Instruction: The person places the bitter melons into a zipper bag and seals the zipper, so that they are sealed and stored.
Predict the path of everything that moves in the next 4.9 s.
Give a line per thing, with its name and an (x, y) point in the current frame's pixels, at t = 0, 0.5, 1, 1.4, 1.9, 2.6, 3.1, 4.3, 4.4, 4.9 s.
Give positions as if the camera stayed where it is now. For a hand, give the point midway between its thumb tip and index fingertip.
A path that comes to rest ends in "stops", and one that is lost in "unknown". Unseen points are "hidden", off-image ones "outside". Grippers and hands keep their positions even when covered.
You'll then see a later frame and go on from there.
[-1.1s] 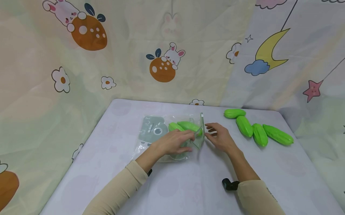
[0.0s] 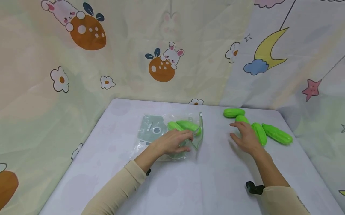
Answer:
green bitter melon: (260, 133) (258, 133) (256, 133) (257, 133) (257, 133) (257, 136) (259, 131) (231, 130) (230, 130) (218, 132)
right hand: (233, 130) (241, 131) (250, 133) (254, 134) (257, 135) (259, 140) (262, 135) (235, 133) (233, 134) (222, 136)

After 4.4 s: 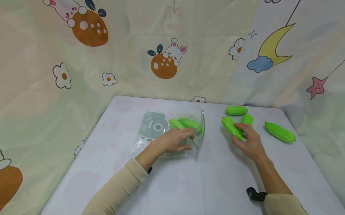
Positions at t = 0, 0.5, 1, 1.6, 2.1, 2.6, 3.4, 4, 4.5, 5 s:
green bitter melon: (232, 128) (221, 130) (214, 129) (208, 132) (205, 131) (202, 131) (193, 131) (188, 126) stops
right hand: (236, 132) (224, 134) (218, 133) (211, 134) (208, 134) (207, 135) (204, 135) (200, 136) (201, 135) (212, 130)

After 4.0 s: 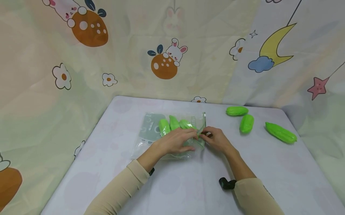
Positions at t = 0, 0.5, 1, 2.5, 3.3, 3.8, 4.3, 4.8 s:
green bitter melon: (247, 124) (247, 124) (247, 124) (244, 124) (246, 126) (245, 127) (241, 126) (234, 126)
right hand: (201, 136) (202, 136) (213, 131) (239, 125) (246, 127) (247, 130) (242, 127) (234, 128)

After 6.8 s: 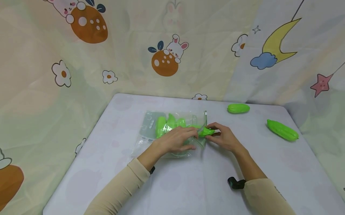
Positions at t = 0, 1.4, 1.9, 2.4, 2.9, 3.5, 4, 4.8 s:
green bitter melon: (202, 131) (191, 129) stops
long green bitter melon: (283, 130) (283, 130) (283, 130) (283, 130) (283, 130) (283, 130) (281, 130) (271, 130)
right hand: (208, 134) (205, 134) (212, 130) (230, 123) (250, 124) (269, 127) (279, 130) (275, 132)

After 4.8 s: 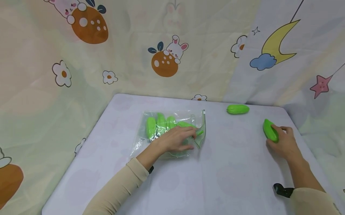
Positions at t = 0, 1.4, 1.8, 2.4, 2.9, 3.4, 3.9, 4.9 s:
long green bitter melon: (271, 131) (242, 124) (234, 124) (221, 129) (215, 132) (209, 132) (202, 133) (194, 136)
right hand: (275, 133) (244, 126) (236, 127) (223, 132) (216, 134) (212, 134) (208, 135) (205, 136)

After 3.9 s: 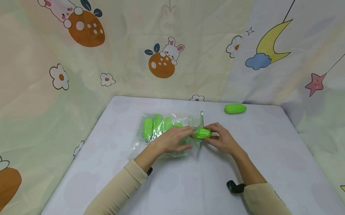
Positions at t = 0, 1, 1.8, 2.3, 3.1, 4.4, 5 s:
long green bitter melon: (199, 133) (192, 136) (187, 137) stops
green bitter melon: (235, 109) (235, 109) (235, 109) (235, 109) (232, 109) (225, 115) (222, 122)
right hand: (206, 135) (203, 136) (206, 129) (220, 119) (232, 110) (232, 119) (228, 123)

